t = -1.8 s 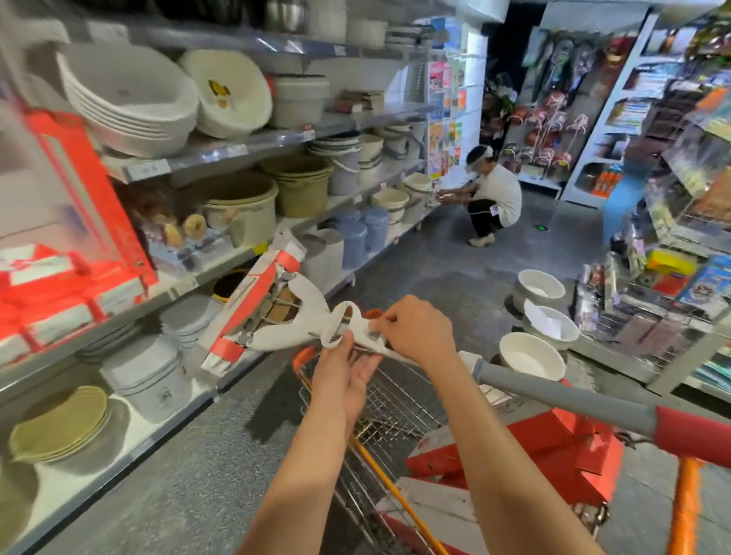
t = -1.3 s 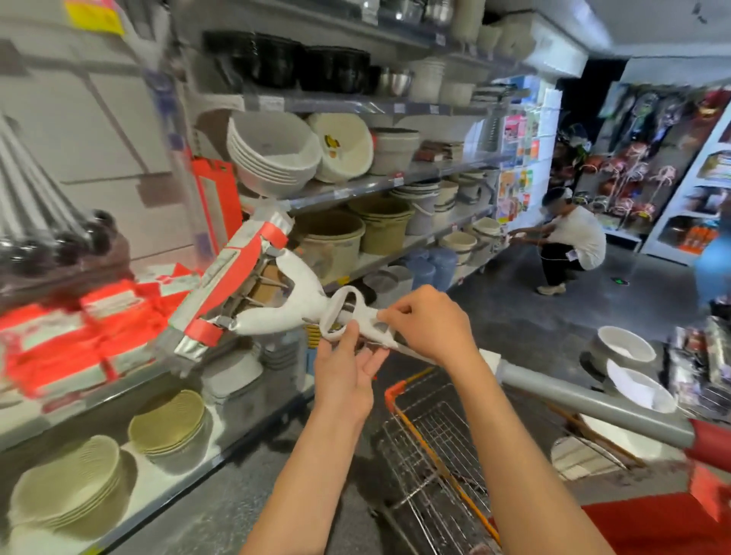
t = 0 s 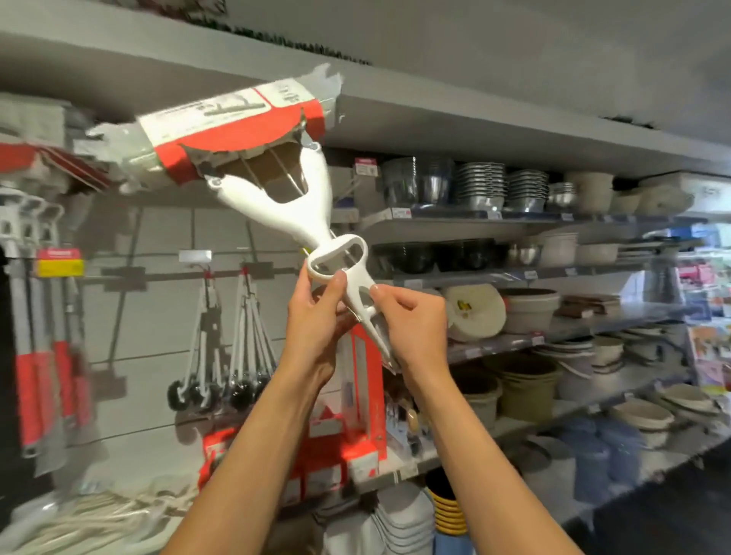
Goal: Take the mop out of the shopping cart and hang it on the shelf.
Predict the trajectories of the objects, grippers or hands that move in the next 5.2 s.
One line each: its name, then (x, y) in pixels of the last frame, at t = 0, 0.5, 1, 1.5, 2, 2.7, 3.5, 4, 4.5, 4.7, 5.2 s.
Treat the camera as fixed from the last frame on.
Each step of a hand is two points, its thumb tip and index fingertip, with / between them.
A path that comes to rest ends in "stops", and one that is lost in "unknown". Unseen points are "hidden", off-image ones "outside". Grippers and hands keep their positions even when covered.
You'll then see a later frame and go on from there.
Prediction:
sponge mop with grey and red handle: (371, 320) (295, 313) (201, 343) (6, 362) outside outside outside outside outside outside outside
left hand: (344, 274)/(338, 254) (277, 269)/(277, 244) (193, 302)/(179, 258) outside outside outside outside outside outside outside outside
right hand: (372, 288)/(363, 295) (314, 265)/(300, 259) (198, 260)/(191, 263) (12, 282)/outside outside outside outside outside outside (3, 193)/outside (3, 193)/outside

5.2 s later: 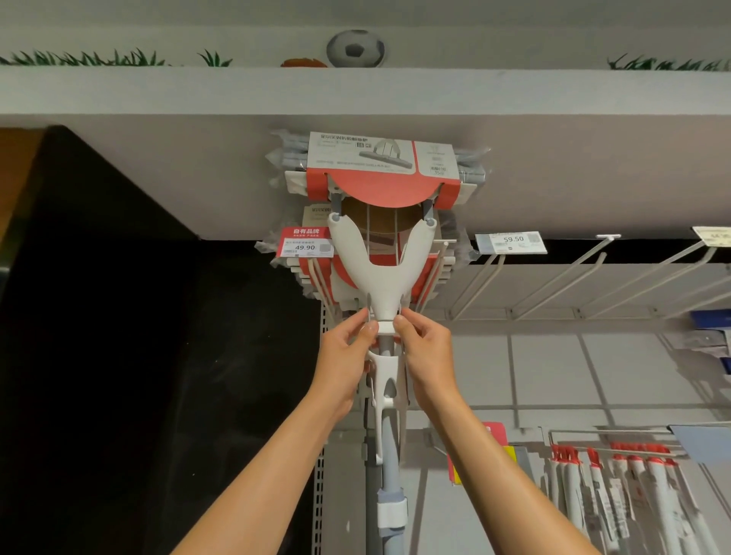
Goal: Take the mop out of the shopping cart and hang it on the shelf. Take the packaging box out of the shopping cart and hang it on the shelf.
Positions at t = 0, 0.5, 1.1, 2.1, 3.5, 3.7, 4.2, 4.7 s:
sponge mop with grey and red handle: (386, 380) (385, 382) (371, 429) (364, 454) hidden hidden hidden hidden
left hand: (376, 323)/(379, 305) (374, 328)/(381, 310) (365, 373)/(366, 353) (353, 389)/(360, 374) unknown
right hand: (397, 318)/(381, 319) (394, 323)/(381, 317) (379, 371)/(364, 356) (376, 388)/(364, 368) unknown

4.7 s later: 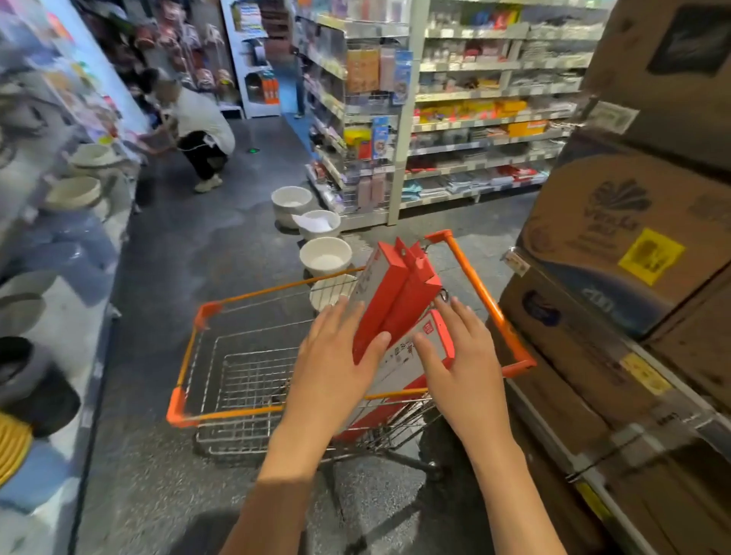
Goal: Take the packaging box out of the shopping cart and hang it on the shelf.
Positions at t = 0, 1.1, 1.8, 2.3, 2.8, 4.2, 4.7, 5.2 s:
red and white flat-mop box: (394, 372) (412, 355) (385, 342) (369, 325) (337, 290) outside hidden hidden
left hand: (386, 332)/(361, 295) (439, 317)/(429, 309) (408, 304)/(410, 312) (372, 287)/(377, 289) (322, 223)/(324, 229) unknown
right hand: (416, 333)/(436, 294) (468, 344)/(462, 344) (430, 326)/(423, 317) (410, 298)/(410, 294) (360, 270)/(386, 237) unknown

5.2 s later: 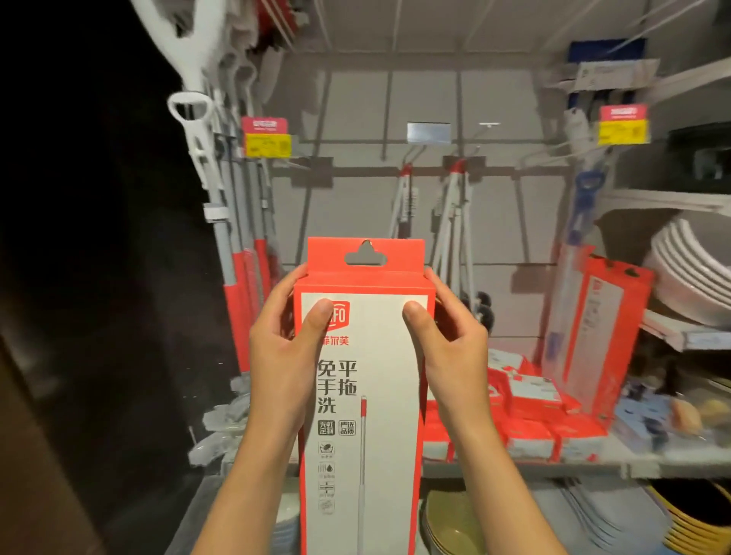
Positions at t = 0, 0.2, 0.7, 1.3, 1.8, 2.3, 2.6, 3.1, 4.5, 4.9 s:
red and white flat-mop box: (363, 412) (341, 384) (328, 332) (286, 291) (284, 266) (290, 248) (295, 257) (297, 260) (305, 271) (309, 273)
left hand: (330, 298)/(307, 262) (305, 280)/(278, 249) (298, 247)/(279, 222) (244, 219)/(236, 202) (240, 193)/(233, 176) (247, 174)/(240, 157) (256, 180)/(251, 167) (258, 188)/(251, 173) (276, 203)/(269, 176) (279, 206)/(272, 183)
right hand: (406, 304)/(424, 266) (375, 285)/(387, 249) (354, 249)/(361, 222) (292, 223)/(303, 204) (286, 194)/(290, 175) (294, 177)/(303, 159) (299, 182)/(311, 169) (302, 192)/(310, 175) (313, 181)/(319, 171) (316, 190)/(324, 178)

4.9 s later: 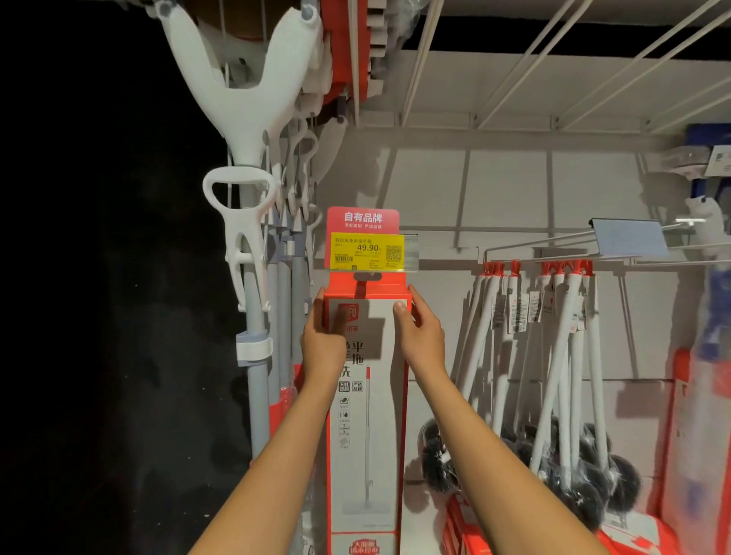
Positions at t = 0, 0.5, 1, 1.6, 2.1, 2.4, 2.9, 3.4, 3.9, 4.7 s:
red and white flat-mop box: (367, 412) (372, 388) (366, 390) (367, 387) (365, 390) (364, 384) (367, 373) (367, 373) (367, 373) hidden
left hand: (337, 322)/(329, 288) (348, 376)/(344, 364) (352, 392)/(329, 369) (338, 370)/(331, 369) (341, 358)/(333, 363) (343, 360)/(347, 366) (384, 426)/(360, 383) outside/(452, 520) unknown
right hand: (399, 301)/(407, 282) (395, 382)/(410, 361) (385, 396)/(405, 366) (392, 366)/(407, 340) (384, 366)/(401, 343) (391, 363)/(399, 348) (407, 416)/(417, 378) outside unknown

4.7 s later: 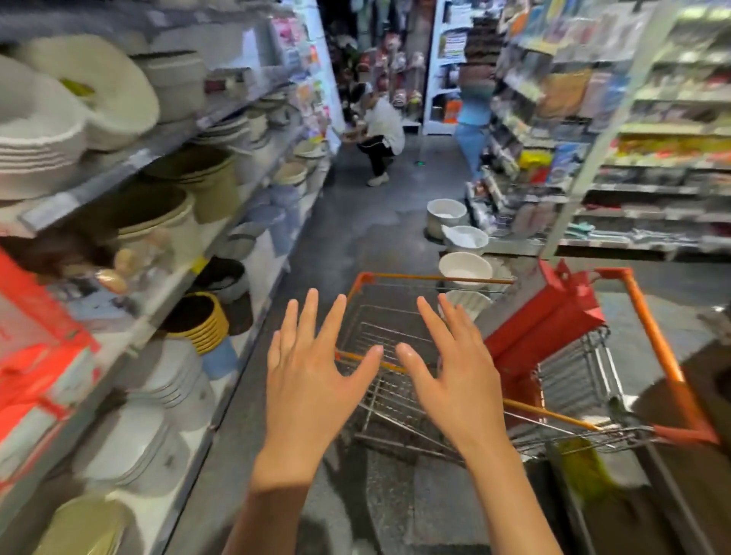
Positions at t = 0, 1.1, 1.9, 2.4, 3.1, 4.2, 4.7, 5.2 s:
red and white flat-mop box: (520, 315) (520, 315) (523, 315) (510, 319) (499, 302) (454, 222) (338, 307) outside
left hand: (377, 350)/(340, 291) (578, 272)/(556, 254) (545, 264)/(524, 259) (536, 269)/(527, 264) (509, 247)/(506, 245) (466, 154)/(435, 142) (315, 231)/(265, 211) unknown
right hand: (402, 345)/(418, 295) (592, 279)/(611, 264) (539, 291)/(569, 296) (532, 291)/(566, 297) (513, 281)/(534, 269) (514, 156)/(509, 128) (375, 221)/(366, 178) outside

